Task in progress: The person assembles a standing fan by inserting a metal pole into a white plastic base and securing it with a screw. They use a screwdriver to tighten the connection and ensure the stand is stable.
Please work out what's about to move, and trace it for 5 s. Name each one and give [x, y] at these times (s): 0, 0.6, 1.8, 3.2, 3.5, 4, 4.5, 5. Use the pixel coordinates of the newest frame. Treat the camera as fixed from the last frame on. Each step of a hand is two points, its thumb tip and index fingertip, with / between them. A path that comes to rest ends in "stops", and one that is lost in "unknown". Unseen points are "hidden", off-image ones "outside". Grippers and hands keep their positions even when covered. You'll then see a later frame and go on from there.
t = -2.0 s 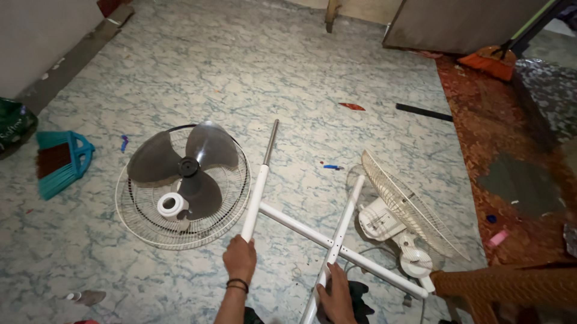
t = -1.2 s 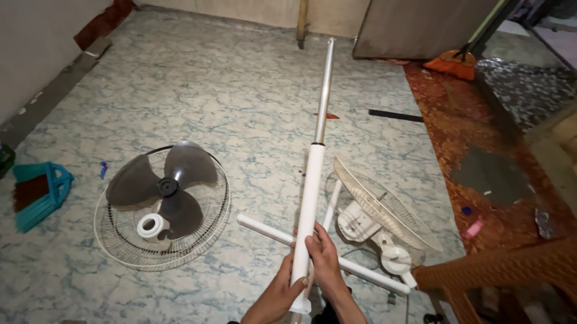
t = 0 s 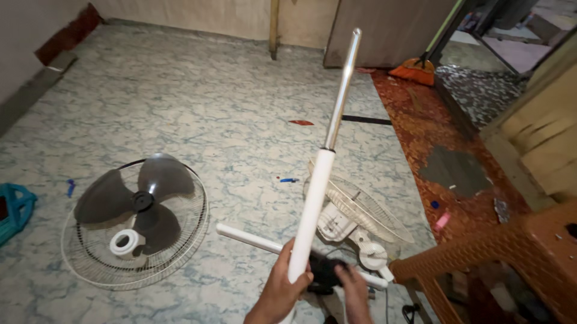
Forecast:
white and chrome fan pole: [322, 167] [339, 156] [285, 155] [292, 164] [287, 161] [316, 163] [318, 163] [328, 170]
black cloth: [325, 273] [352, 269] [321, 287] [350, 260] [346, 260] [368, 266] [323, 266] [320, 287]
left hand: [311, 274]/[303, 239] [331, 270]/[319, 230] [313, 289]/[296, 244] [310, 269]/[305, 255] [284, 261]/[292, 242] [298, 270]/[304, 246] [297, 279]/[298, 249] [296, 282]/[297, 254]
right hand: [342, 268]/[338, 261] [369, 259]/[352, 247] [340, 272]/[353, 268] [384, 252]/[357, 237] [393, 260]/[360, 244] [415, 276]/[390, 256] [338, 262]/[329, 249] [335, 256]/[332, 242]

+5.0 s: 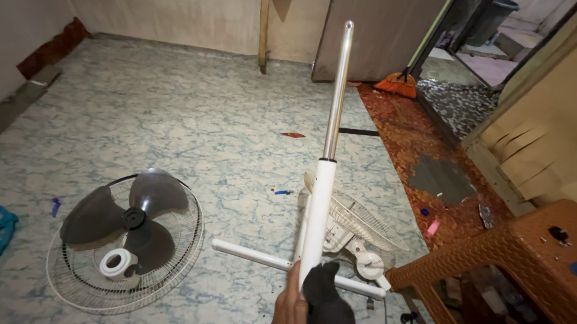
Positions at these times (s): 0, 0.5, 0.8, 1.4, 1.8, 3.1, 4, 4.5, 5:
white and chrome fan pole: [325, 178] [322, 183] [327, 179] [322, 175] [350, 189] [348, 186] [354, 196] [356, 196] [353, 202]
black cloth: [325, 295] [329, 283] [336, 303] [323, 300] [331, 301] [334, 273] [346, 217] [338, 273] [332, 235]
left hand: [295, 292]/[296, 263] [311, 291]/[306, 269] [312, 290]/[304, 264] [305, 283]/[298, 258] [316, 295]/[313, 263] [313, 304]/[315, 266] [330, 302]/[325, 275] [323, 299]/[324, 275] [333, 297]/[335, 283]
right hand: [335, 264]/[331, 250] [331, 269]/[331, 252] [337, 285]/[339, 264] [353, 293]/[364, 268] [328, 292]/[326, 277] [336, 257]/[324, 250] [365, 185]/[340, 195] [338, 264]/[324, 268] [370, 195]/[343, 203]

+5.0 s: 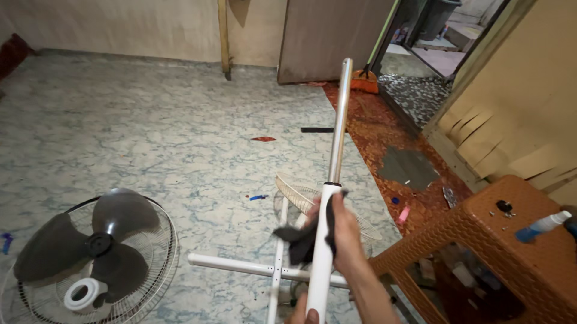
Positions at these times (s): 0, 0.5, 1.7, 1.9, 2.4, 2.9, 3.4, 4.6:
white and chrome fan pole: [327, 202] [325, 201] [334, 188] [333, 191] [319, 144] [290, 155] [279, 143] [262, 201]
black cloth: [307, 238] [305, 287] [300, 286] [293, 300] [309, 279] [290, 308] [319, 308] outside
left hand: [316, 299]/[317, 284] [319, 303]/[320, 289] [317, 307]/[315, 288] [316, 309]/[314, 288] [269, 281]/[271, 273] [319, 188]/[310, 196] [312, 177]/[305, 186] [283, 220]/[274, 215]
right hand: [340, 195]/[316, 204] [313, 262]/[302, 269] [301, 269]/[303, 260] [286, 304]/[296, 284] [308, 267]/[314, 251] [286, 305]/[287, 279] [312, 309]/[316, 290] [309, 316]/[314, 299]

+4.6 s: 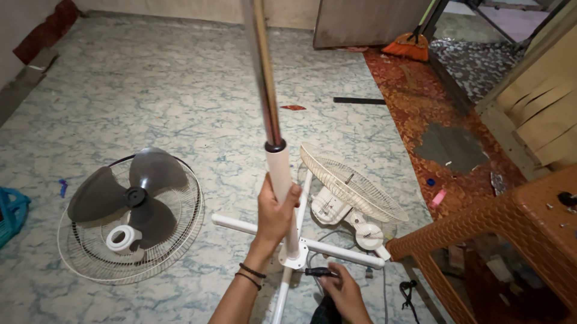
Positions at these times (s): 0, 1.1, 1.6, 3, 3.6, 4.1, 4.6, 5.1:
white and chrome fan pole: [279, 165] [310, 197] [343, 183] [391, 140] [343, 111] [324, 98] [322, 98] [330, 98]
small metal screw: hidden hidden [572, 222] [573, 216] [364, 240] [340, 244] [341, 245] [343, 249]
left hand: [298, 185]/[290, 179] [331, 212]/[328, 206] [370, 232]/[360, 239] [391, 205]/[394, 209] [344, 187]/[350, 171] [330, 185]/[337, 162] [328, 189]/[338, 172] [336, 188]/[341, 156]
right hand: [323, 280]/[330, 265] [337, 271]/[328, 266] [349, 270]/[338, 262] [560, 220]/[557, 221] [366, 244]/[361, 242] [343, 247]/[343, 242] [344, 250]/[342, 243] [347, 253]/[345, 244]

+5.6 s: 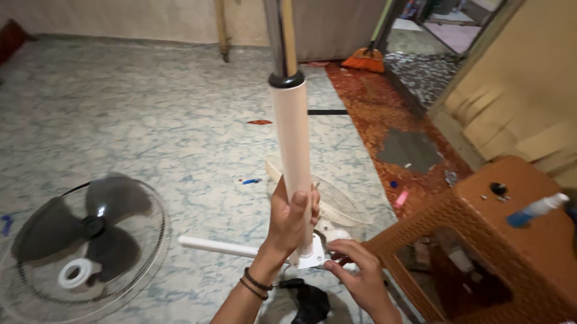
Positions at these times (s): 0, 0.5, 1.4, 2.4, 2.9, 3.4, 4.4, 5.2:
white and chrome fan pole: [291, 114] [346, 124] [332, 114] [298, 125] [279, 125] [280, 123] [269, 131] [285, 136]
small metal screw: [483, 197] [483, 197] [455, 194] [309, 250] [311, 251] [316, 242] [308, 250] [306, 252]
left hand: [301, 192]/[310, 182] [351, 195]/[356, 182] [345, 191]/[339, 177] [316, 194]/[299, 175] [306, 192]/[291, 176] [306, 191]/[288, 174] [301, 199]/[284, 183] [308, 201]/[289, 182]
right hand: [326, 263]/[328, 248] [438, 232]/[442, 224] [456, 197]/[455, 195] [309, 255]/[312, 250] [311, 255]/[312, 255] [321, 249]/[319, 240] [312, 254]/[311, 248] [310, 256]/[309, 249]

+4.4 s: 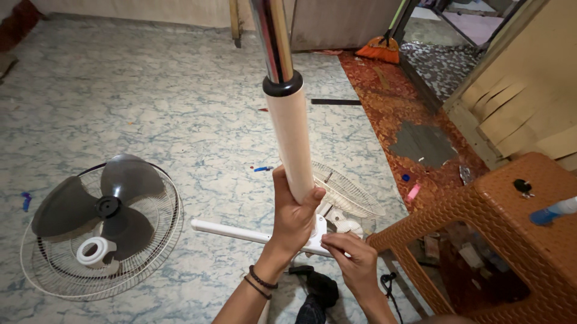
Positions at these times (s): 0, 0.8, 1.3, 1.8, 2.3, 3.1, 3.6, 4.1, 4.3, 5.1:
white and chrome fan pole: [288, 117] [305, 122] [317, 123] [317, 118] [351, 117] [376, 122] [406, 129] [411, 120] [411, 118] [380, 113]
small blue and white bottle: [555, 212] [555, 212] [555, 212] [555, 212] [555, 212] [555, 212] [555, 212] [567, 195] [554, 190] [569, 191]
small metal screw: [526, 195] [526, 195] [526, 195] [526, 195] [526, 195] hidden hidden hidden hidden [399, 241]
left hand: [321, 189]/[302, 171] [327, 191]/[308, 171] [332, 192]/[312, 169] [335, 191]/[313, 167] [358, 188]/[354, 179] [405, 187]/[389, 175] [422, 193]/[403, 177] [420, 192]/[405, 173] [415, 192]/[402, 171] [401, 186]/[384, 175]
right hand: [326, 245]/[325, 238] [324, 246]/[322, 239] [325, 248]/[323, 240] [334, 247]/[334, 238] [405, 235]/[407, 227] [500, 199]/[501, 203] [503, 196]/[503, 196] [509, 193]/[505, 194] [514, 191]/[511, 193] [402, 242]/[399, 239]

